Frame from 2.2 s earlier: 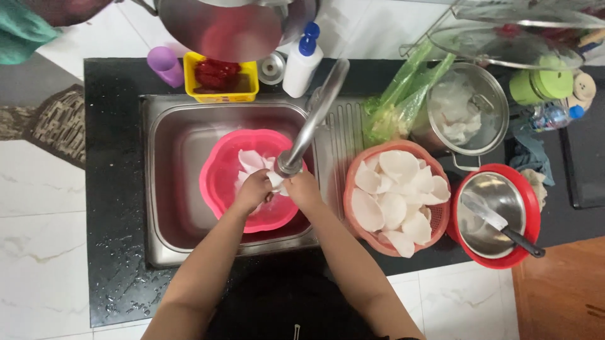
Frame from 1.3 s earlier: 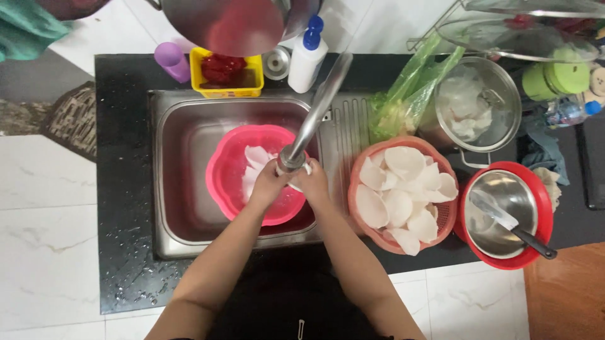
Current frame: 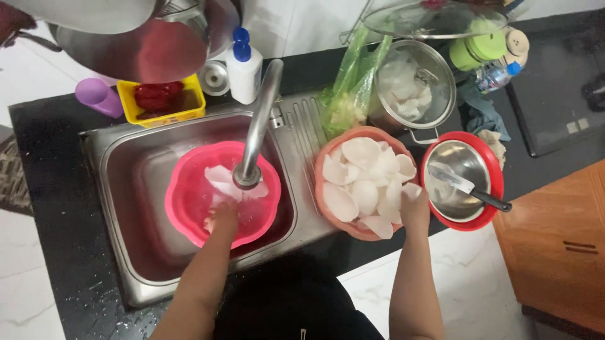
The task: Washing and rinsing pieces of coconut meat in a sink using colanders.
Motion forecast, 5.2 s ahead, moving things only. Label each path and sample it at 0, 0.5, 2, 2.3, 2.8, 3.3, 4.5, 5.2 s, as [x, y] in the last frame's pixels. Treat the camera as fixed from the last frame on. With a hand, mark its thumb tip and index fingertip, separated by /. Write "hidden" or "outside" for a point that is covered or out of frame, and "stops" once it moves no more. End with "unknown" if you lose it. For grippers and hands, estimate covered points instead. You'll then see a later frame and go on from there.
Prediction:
jagged white coconut piece: [411, 192] [395, 207] stops
curved white coconut piece: [223, 201] [227, 211] [256, 194] [250, 189] [241, 183] [250, 202] [255, 191] [245, 177]
small white coconut piece: [220, 178] [220, 178] [220, 178] [220, 178] [220, 178] [230, 205] hidden [236, 184]
left hand: [233, 217]/[232, 203] [234, 228]/[233, 225] [249, 183]/[253, 180] [253, 192]/[249, 182] [257, 199]/[253, 189] [250, 214]/[246, 210] [266, 208]/[258, 190] [249, 184]/[246, 187]
right hand: [403, 188]/[421, 184] [301, 202]/[311, 178] [256, 188]/[258, 208] [252, 186]/[259, 190] [236, 189]/[237, 174] [255, 189]/[263, 192] [243, 189]/[251, 181] [252, 182]/[252, 179]

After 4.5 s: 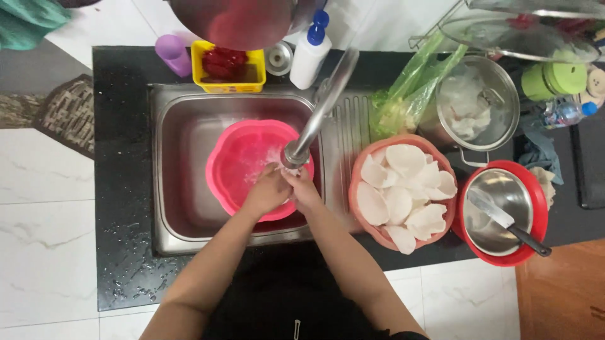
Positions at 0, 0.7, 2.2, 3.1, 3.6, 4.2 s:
curved white coconut piece: [290, 172] [286, 156] [365, 198] [373, 208] stops
small white coconut piece: hidden [274, 162] [356, 179] [374, 175] stops
rounded white coconut piece: hidden hidden [276, 190] [273, 184] [281, 187] [284, 166]
left hand: [298, 190]/[294, 171] [287, 163]/[283, 166] [350, 178]/[353, 164] [282, 196]/[273, 173] [288, 194]/[280, 181] [265, 157]/[270, 162]
right hand: [281, 167]/[288, 161] [293, 161]/[292, 159] [371, 215]/[380, 203] [343, 226]/[339, 222] [302, 212]/[303, 201] [297, 154]/[295, 158]

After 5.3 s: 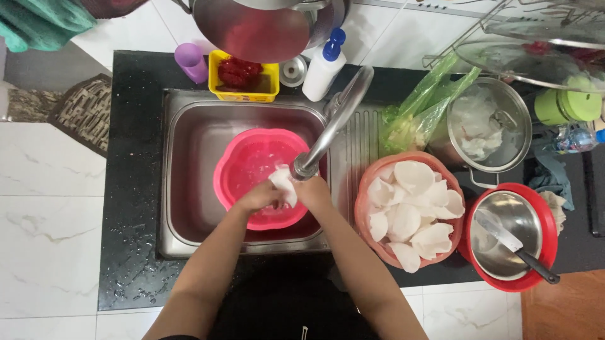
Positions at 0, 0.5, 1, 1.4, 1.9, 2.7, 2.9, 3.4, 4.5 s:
rounded white coconut piece: [284, 184] [398, 205] [413, 221] [404, 222] stops
thin white coconut scraps: hidden hidden hidden [287, 172] [289, 184] [295, 178] [298, 177] [291, 180] [381, 185]
left hand: [284, 193]/[287, 190] [281, 182]/[275, 173] [283, 183]/[280, 176] [281, 168]/[286, 159] [291, 177]/[288, 180] [296, 167]/[297, 166] [298, 166]/[294, 166] [283, 173]/[276, 166] [240, 203]/[228, 197]
right hand: [289, 179]/[296, 183] [404, 195]/[400, 199] [420, 222]/[444, 215] [349, 196]/[367, 184] [292, 179]/[298, 172] [295, 194]/[290, 195] [308, 175]/[296, 180] [294, 173]/[299, 169] [348, 195]/[362, 176]

